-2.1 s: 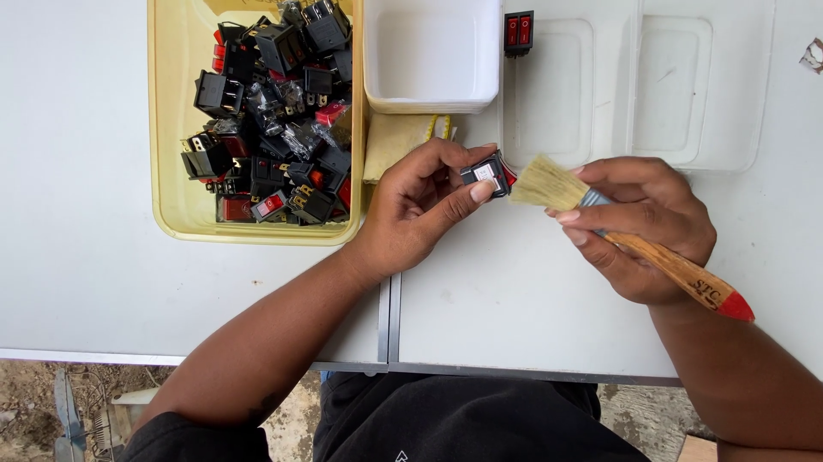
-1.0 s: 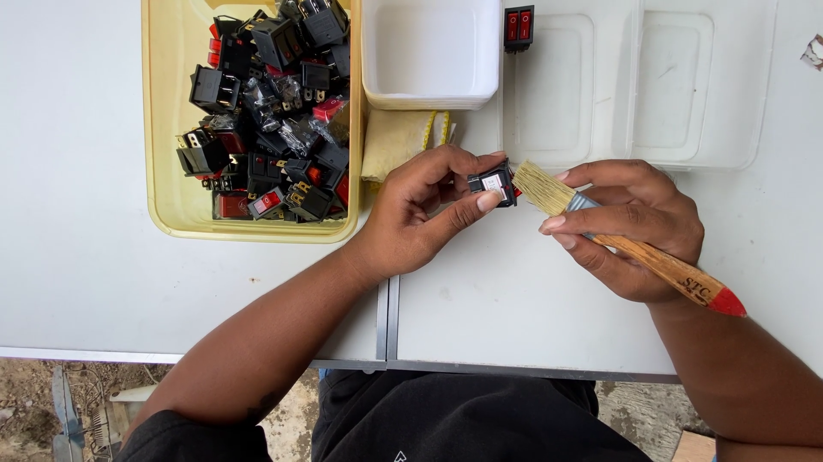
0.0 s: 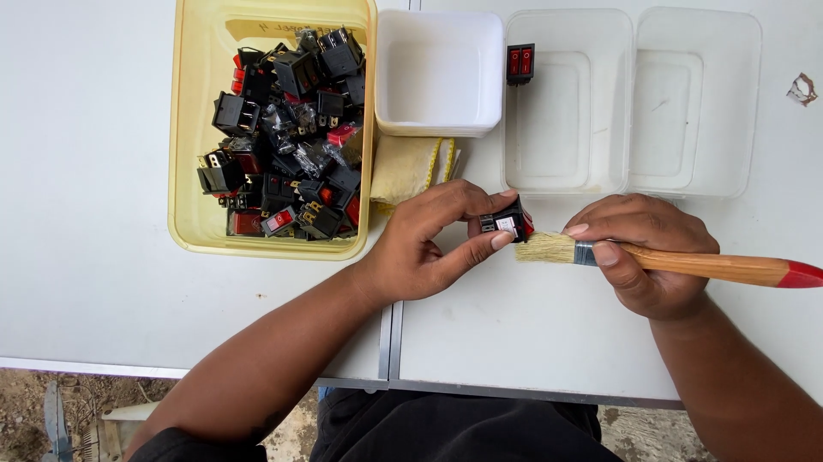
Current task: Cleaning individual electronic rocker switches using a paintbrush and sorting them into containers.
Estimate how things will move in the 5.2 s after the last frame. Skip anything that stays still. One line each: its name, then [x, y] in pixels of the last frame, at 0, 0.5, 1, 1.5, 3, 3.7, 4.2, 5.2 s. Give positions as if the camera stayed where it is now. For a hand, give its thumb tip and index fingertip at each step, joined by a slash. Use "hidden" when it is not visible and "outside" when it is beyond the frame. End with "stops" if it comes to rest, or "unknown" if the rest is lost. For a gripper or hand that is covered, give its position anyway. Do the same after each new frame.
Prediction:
wooden paintbrush with red tip: [666, 262] [675, 252] [673, 249] [667, 257] [685, 262] [664, 231] [632, 269] [651, 238]
left hand: [504, 239]/[499, 221] [507, 250]/[521, 210] [507, 248]/[518, 209] [506, 242]/[515, 206] [508, 250]/[510, 217] [500, 238]/[504, 206] [500, 235]/[506, 207] [498, 230]/[501, 197]
right hand: [603, 239]/[582, 234] [600, 242]/[583, 229] [594, 242]/[581, 237] [608, 267]/[587, 267] [756, 230]/[603, 247] [638, 229]/[624, 207] [576, 270]/[555, 268] [616, 233]/[587, 219]

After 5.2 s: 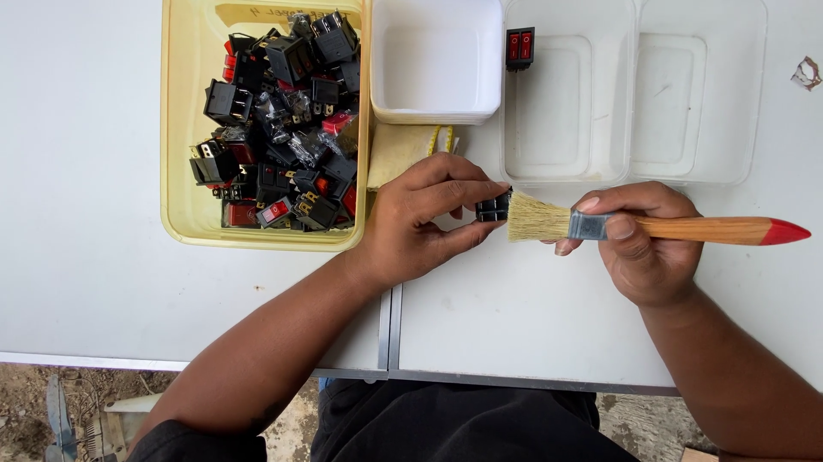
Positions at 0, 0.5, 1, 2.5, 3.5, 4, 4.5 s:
black and red rocker switch with white label: [494, 207] [500, 214] [504, 221] [504, 218] [496, 206] stops
wooden paintbrush with red tip: [653, 228] [646, 191] [643, 202] [656, 215] [614, 317] [614, 316] [599, 295]
left hand: [498, 222]/[501, 188] [503, 230]/[506, 196] [505, 239]/[511, 202] [503, 230]/[508, 197] [500, 219]/[499, 184] stops
right hand: [618, 224]/[588, 210] [647, 174]/[610, 189] [643, 190]/[615, 195] [683, 196]/[642, 208] [586, 315]/[596, 292] [577, 286]/[572, 272] [565, 274]/[568, 254]

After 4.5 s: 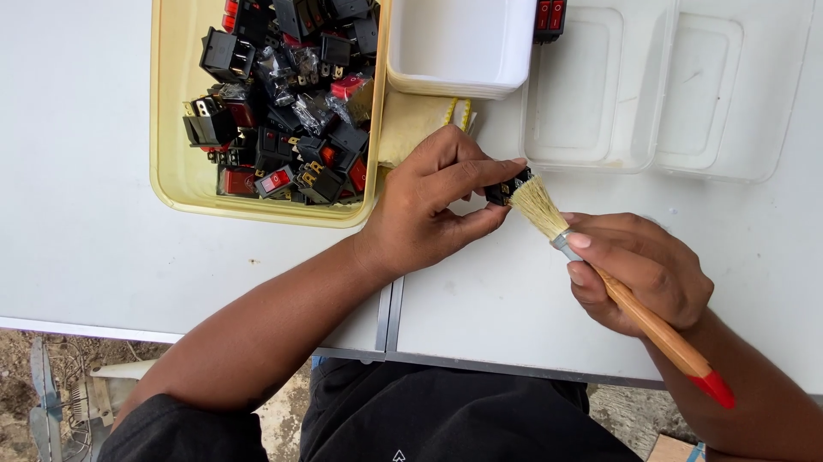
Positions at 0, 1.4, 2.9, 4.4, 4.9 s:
black and red rocker switch with white label: [508, 186] [494, 164] [503, 147] [592, 170] [616, 106]
wooden paintbrush with red tip: [615, 287] [630, 241] [618, 243] [786, 155] outside
left hand: [509, 199]/[517, 161] [491, 175]/[497, 137] [494, 154]/[510, 121] [583, 203]/[629, 135] [593, 121]/[620, 94]
right hand: [580, 263]/[585, 244] [601, 227]/[589, 195] [579, 216]/[561, 200] [693, 148]/[689, 114] outside

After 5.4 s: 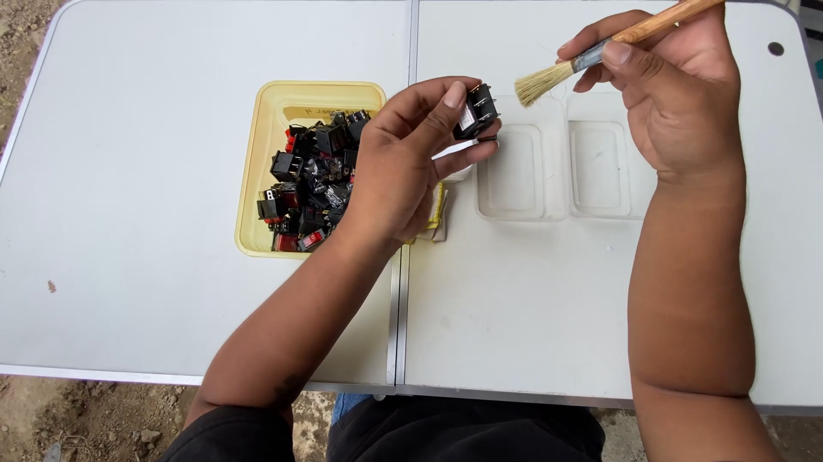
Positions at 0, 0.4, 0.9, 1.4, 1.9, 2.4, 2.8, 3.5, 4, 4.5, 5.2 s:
black and red rocker switch with white label: [475, 112] [480, 129] [501, 128] [460, 99] [457, 102] [457, 107] stops
wooden paintbrush with red tip: [637, 36] [653, 35] [671, 37] [643, 56] [622, 63] [619, 63] [607, 69] [637, 58] [622, 66] [611, 61] [618, 72]
left hand: [457, 94]/[471, 90] [472, 120]/[476, 107] [512, 150]/[506, 105] [467, 112]/[459, 75] [463, 113]/[456, 79] [462, 114]/[459, 83] [470, 123]/[469, 89] stops
right hand: [610, 47]/[646, 14] [604, 54]/outside [597, 69]/[670, 19] [559, 84]/[622, 46] [532, 78]/[591, 52] [534, 83]/[590, 59] [533, 77]/[576, 62] [551, 66]/[607, 56] [531, 83]/[583, 65] [555, 71]/[595, 57] [531, 96]/[588, 69]

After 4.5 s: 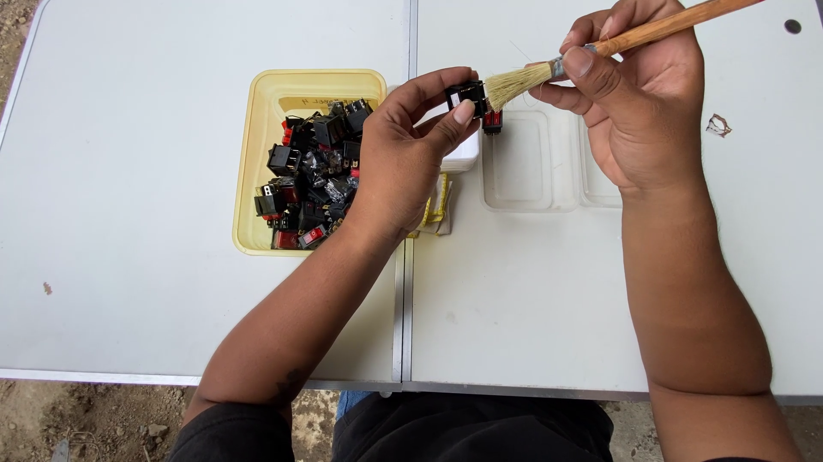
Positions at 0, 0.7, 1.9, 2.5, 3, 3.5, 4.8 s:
wooden paintbrush with red tip: [630, 40] [638, 53] [643, 53] [637, 57] [645, 57] [648, 50] [645, 57]
right hand: [569, 52]/[612, 36] [541, 81]/[604, 50] [542, 72]/[597, 52] [549, 68]/[594, 57] [552, 69]/[614, 53] [560, 61]/[617, 47] [579, 61]/[632, 47]

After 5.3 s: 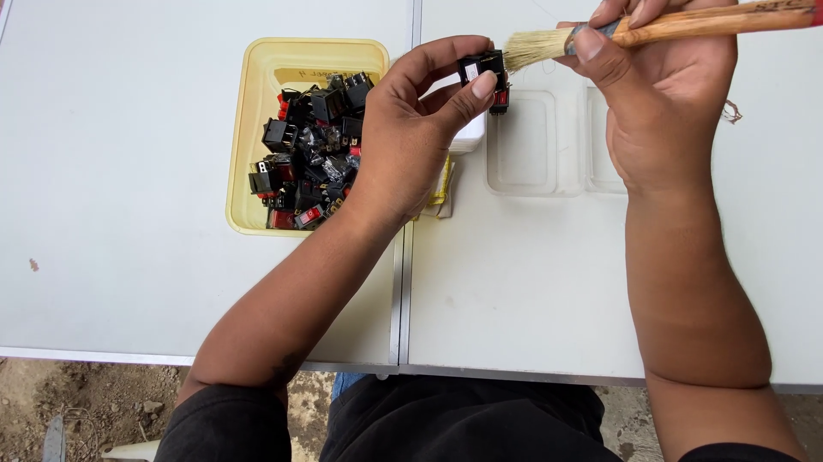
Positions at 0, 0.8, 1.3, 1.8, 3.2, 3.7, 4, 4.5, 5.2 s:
black and red rocker switch with white label: [482, 71] [492, 74] [494, 70] [501, 87] stops
wooden paintbrush with red tip: [669, 27] [698, 28] [699, 69] [691, 61] [681, 57] [693, 56] [691, 67] [695, 72] [689, 79]
left hand: [492, 82]/[483, 45] [501, 86]/[486, 46] [510, 91]/[483, 52] [539, 123]/[502, 66] [541, 124]/[496, 77] [543, 132]/[501, 73] [535, 128]/[500, 65] [535, 129]/[487, 68] [538, 136]/[490, 66]
right hand: [581, 32]/[635, 27] [613, 18]/[689, 16] [600, 46]/[677, 47] [599, 60]/[682, 49] [631, 62]/[692, 44] [650, 52]/[710, 49] [674, 64]/[700, 46] [648, 63]/[706, 60] [646, 80]/[695, 69]

